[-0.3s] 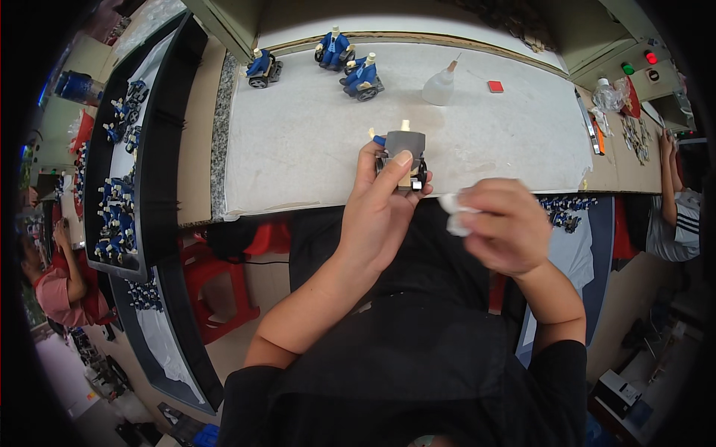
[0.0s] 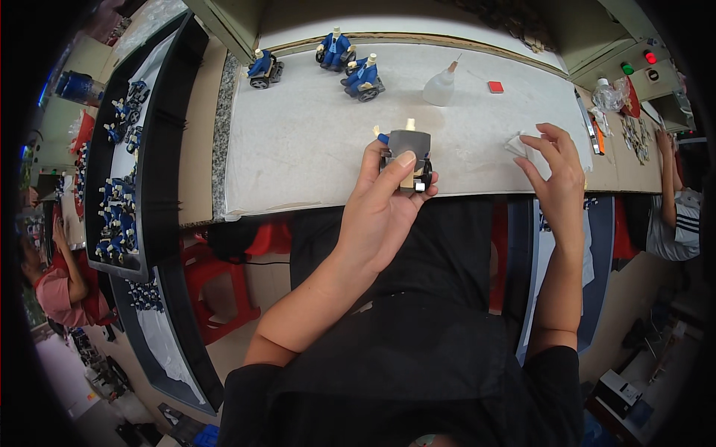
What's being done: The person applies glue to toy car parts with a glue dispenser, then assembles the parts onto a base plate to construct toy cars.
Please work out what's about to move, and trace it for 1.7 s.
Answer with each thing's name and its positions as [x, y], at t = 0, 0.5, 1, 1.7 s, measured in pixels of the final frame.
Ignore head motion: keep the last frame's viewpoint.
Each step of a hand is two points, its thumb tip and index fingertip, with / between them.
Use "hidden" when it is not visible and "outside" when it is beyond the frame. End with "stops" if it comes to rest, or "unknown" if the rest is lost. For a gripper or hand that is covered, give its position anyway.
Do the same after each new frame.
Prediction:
toy car with blue figure and gray base: [408, 159] [422, 179] [393, 163] hidden
left hand: [403, 153]/[403, 137] [423, 173]/[401, 134] [391, 162]/[364, 110] [288, 144]/[266, 127]
right hand: [525, 161]/[532, 138] [416, 208]/[429, 147] [499, 163]/[529, 52] unknown

